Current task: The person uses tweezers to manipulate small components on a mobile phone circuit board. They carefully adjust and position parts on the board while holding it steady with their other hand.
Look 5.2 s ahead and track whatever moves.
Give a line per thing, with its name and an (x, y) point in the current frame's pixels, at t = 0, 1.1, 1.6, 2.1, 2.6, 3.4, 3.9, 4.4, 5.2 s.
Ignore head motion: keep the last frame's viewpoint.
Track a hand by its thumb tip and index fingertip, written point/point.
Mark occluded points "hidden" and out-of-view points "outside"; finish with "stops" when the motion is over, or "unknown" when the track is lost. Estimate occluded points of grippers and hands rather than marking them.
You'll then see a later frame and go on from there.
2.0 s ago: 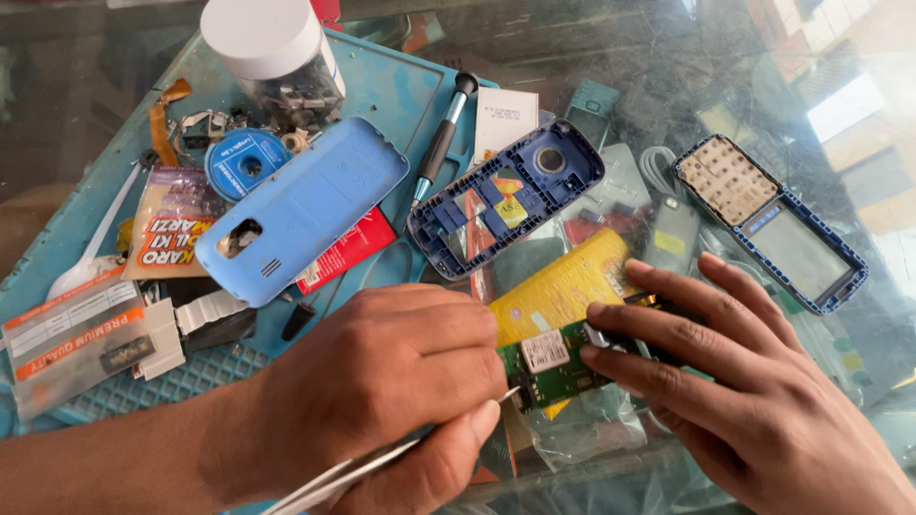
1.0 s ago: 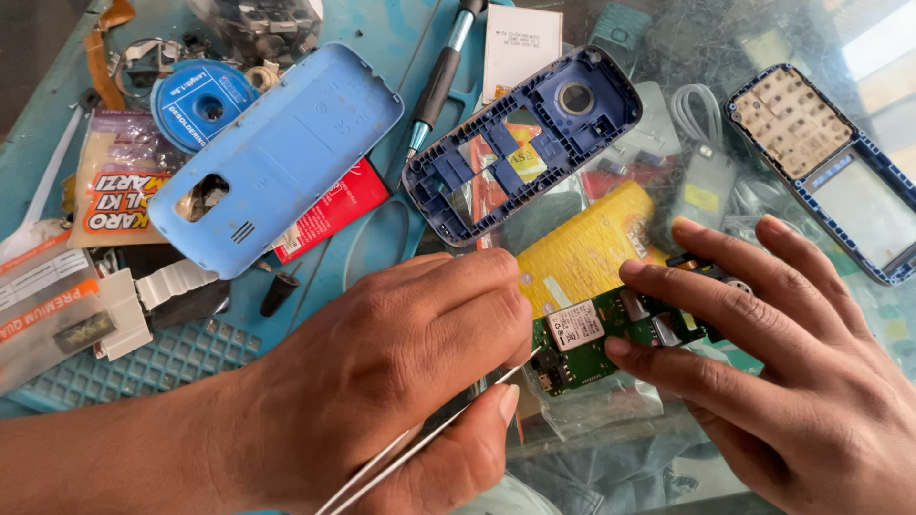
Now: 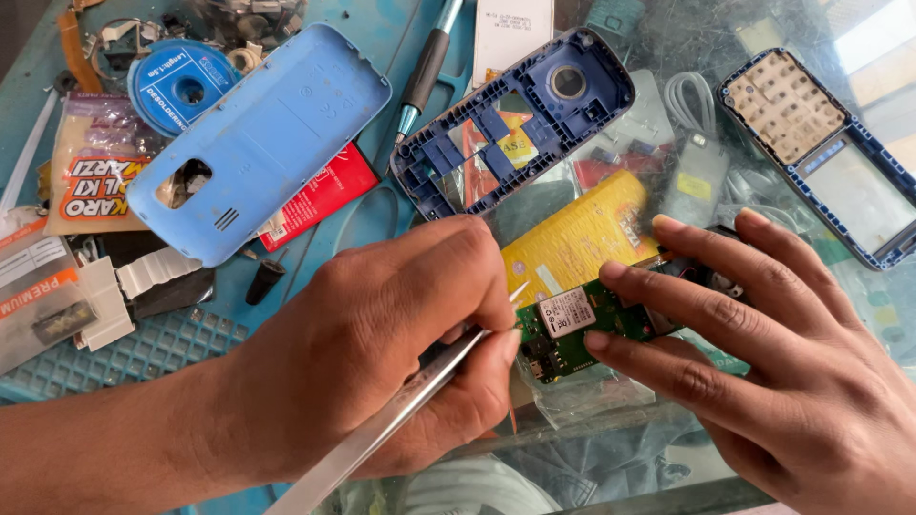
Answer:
metal tweezers: (394, 412) (391, 418) (387, 418) (379, 416) (380, 420) (387, 416) (382, 413) (373, 417) (407, 420)
left hand: (505, 361)/(477, 332) (509, 374)/(467, 355) (506, 388)/(474, 369) (509, 373)/(477, 351) (506, 373)/(475, 353) (498, 370)/(472, 350) (499, 378)/(473, 357) (495, 379)/(468, 359) (503, 349)/(475, 338)
right hand: (680, 378)/(594, 330) (643, 364)/(598, 341) (642, 367)/(599, 343) (648, 363)/(601, 343) (650, 369)/(599, 340) (672, 390)/(600, 344) (674, 392)/(594, 343) (661, 363)/(622, 299) (670, 369)/(627, 306)

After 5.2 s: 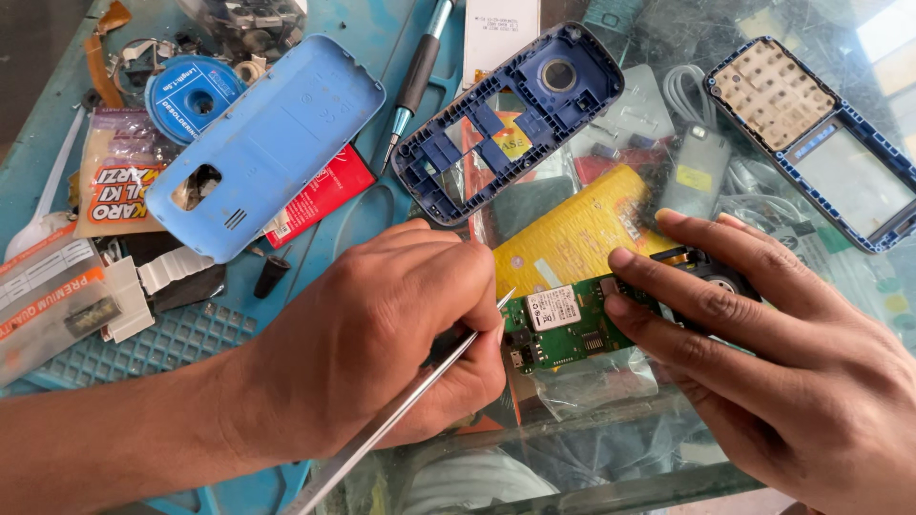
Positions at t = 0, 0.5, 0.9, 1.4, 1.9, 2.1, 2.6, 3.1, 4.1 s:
metal tweezers: (401, 405) (375, 408) (375, 403) (379, 415) (372, 407) (377, 421) (363, 404) (385, 415) (361, 402)
left hand: (494, 337)/(466, 326) (492, 352)/(458, 333) (490, 353)/(460, 333) (485, 360)/(459, 345) (490, 352)/(460, 336) (488, 369)/(458, 356) (486, 356)/(450, 341) (481, 367)/(460, 357) (481, 347)/(449, 336)

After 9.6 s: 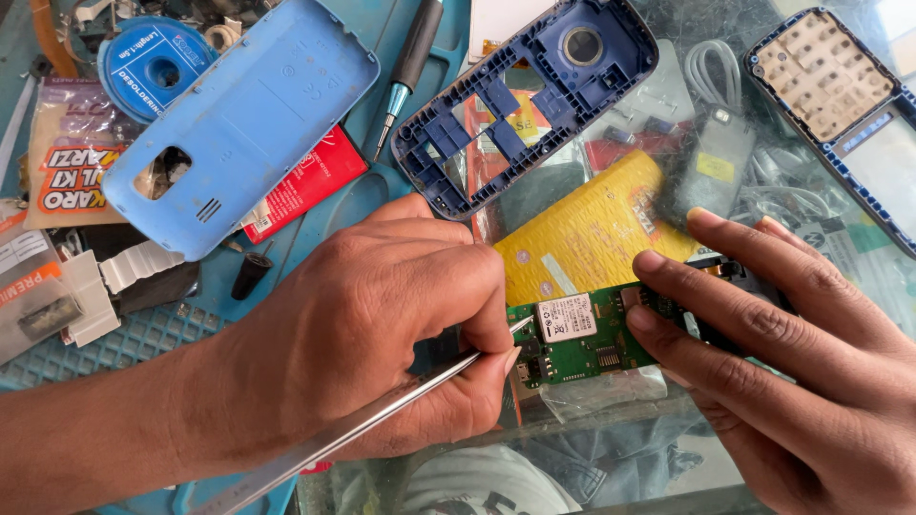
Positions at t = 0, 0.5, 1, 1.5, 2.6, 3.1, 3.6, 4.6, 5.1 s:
metal tweezers: (365, 419) (363, 425) (365, 425) (367, 429) (358, 436) (383, 404) (381, 425) (391, 400) (400, 384)
green phone circuit board: (633, 322) (634, 322) (634, 321) (635, 322) (637, 321) (637, 320) (633, 319) (633, 304) (619, 368)
left hand: (490, 373)/(461, 354) (480, 368)/(461, 354) (479, 355)/(460, 351) (480, 367)/(462, 359) (491, 380)/(467, 365) (495, 331)/(463, 323) (489, 364)/(471, 352) (526, 341)/(485, 328) (525, 332)/(511, 301)
right hand: (679, 365)/(640, 317) (680, 365)/(641, 317) (682, 365)/(642, 317) (680, 366)/(646, 317) (673, 362)/(641, 309) (675, 362)/(643, 309) (677, 368)/(645, 307) (661, 358)/(679, 248) (661, 502)/(644, 404)

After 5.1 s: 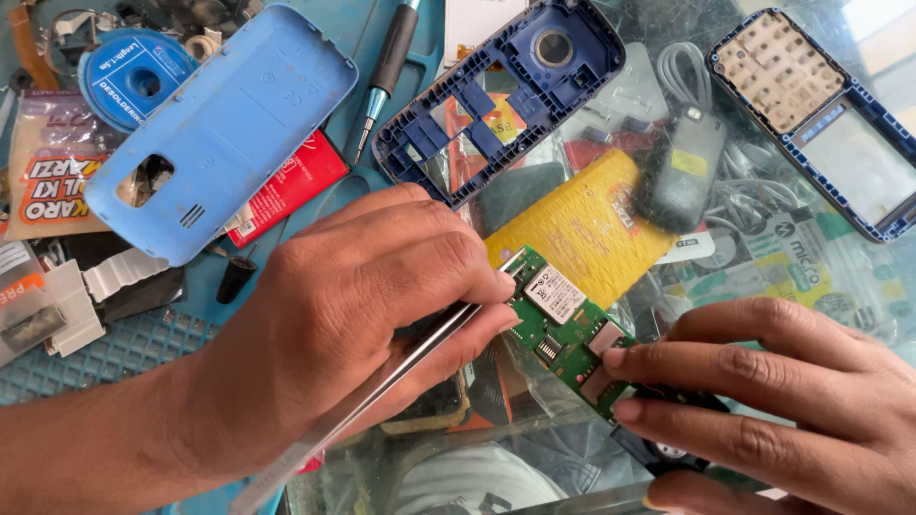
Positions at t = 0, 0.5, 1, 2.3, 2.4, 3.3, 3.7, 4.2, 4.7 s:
metal tweezers: (379, 386) (427, 425) (387, 412) (380, 395) (377, 401) (370, 405) (372, 406) (405, 410) (372, 387)
green phone circuit board: (601, 360) (576, 365) (593, 354) (592, 356) (592, 356) (594, 360) (590, 357) (592, 327) (598, 311)
left hand: (505, 329)/(487, 299) (501, 379)/(521, 347) (501, 358)/(507, 308) (502, 361)/(494, 340) (503, 367)/(489, 342) (502, 365)/(489, 340) (501, 371)/(487, 343) (515, 367)/(502, 338) (513, 334)/(489, 307)
right hand: (645, 491)/(625, 395) (653, 493)/(622, 416) (642, 508)/(601, 371) (635, 504)/(600, 343) (634, 502)/(600, 346) (670, 478)/(609, 338) (677, 460)/(608, 337) (619, 496)/(627, 286) (622, 481)/(637, 265)

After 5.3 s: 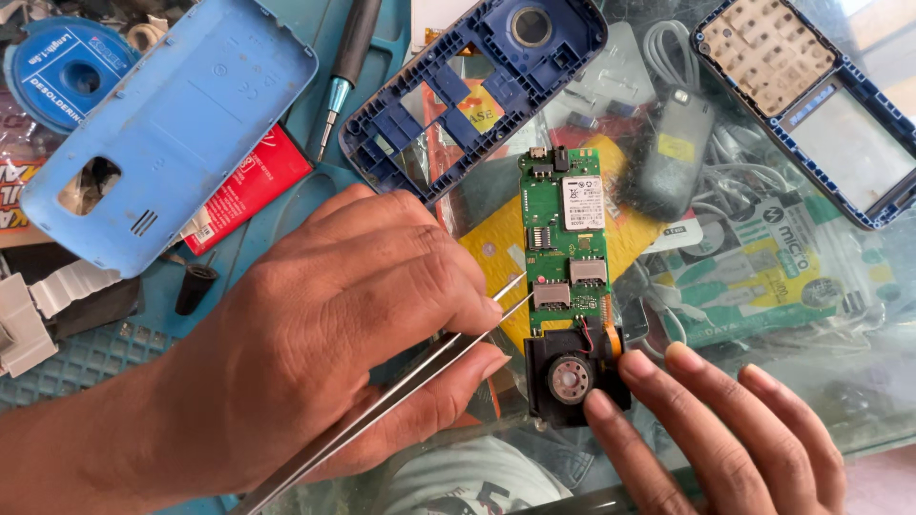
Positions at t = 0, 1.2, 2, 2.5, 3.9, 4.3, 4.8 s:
metal tweezers: (378, 406) (462, 474) (469, 473) (482, 382) (446, 403) (447, 423) (460, 406)
green phone circuit board: (570, 283) (565, 277) (565, 277) (573, 284) (566, 276) (591, 294) (594, 292)
left hand: (491, 371)/(472, 327) (469, 470)/(509, 440) (478, 467)/(516, 446) (502, 411)/(547, 363) (493, 394)/(522, 335) (486, 424)/(516, 380) (456, 426)/(554, 392)
right hand: (628, 440)/(595, 397) (632, 431)/(617, 409) (618, 467)/(663, 402) (613, 486)/(686, 311) (627, 402)/(611, 293) (624, 375)/(607, 276) (619, 381)/(607, 274)

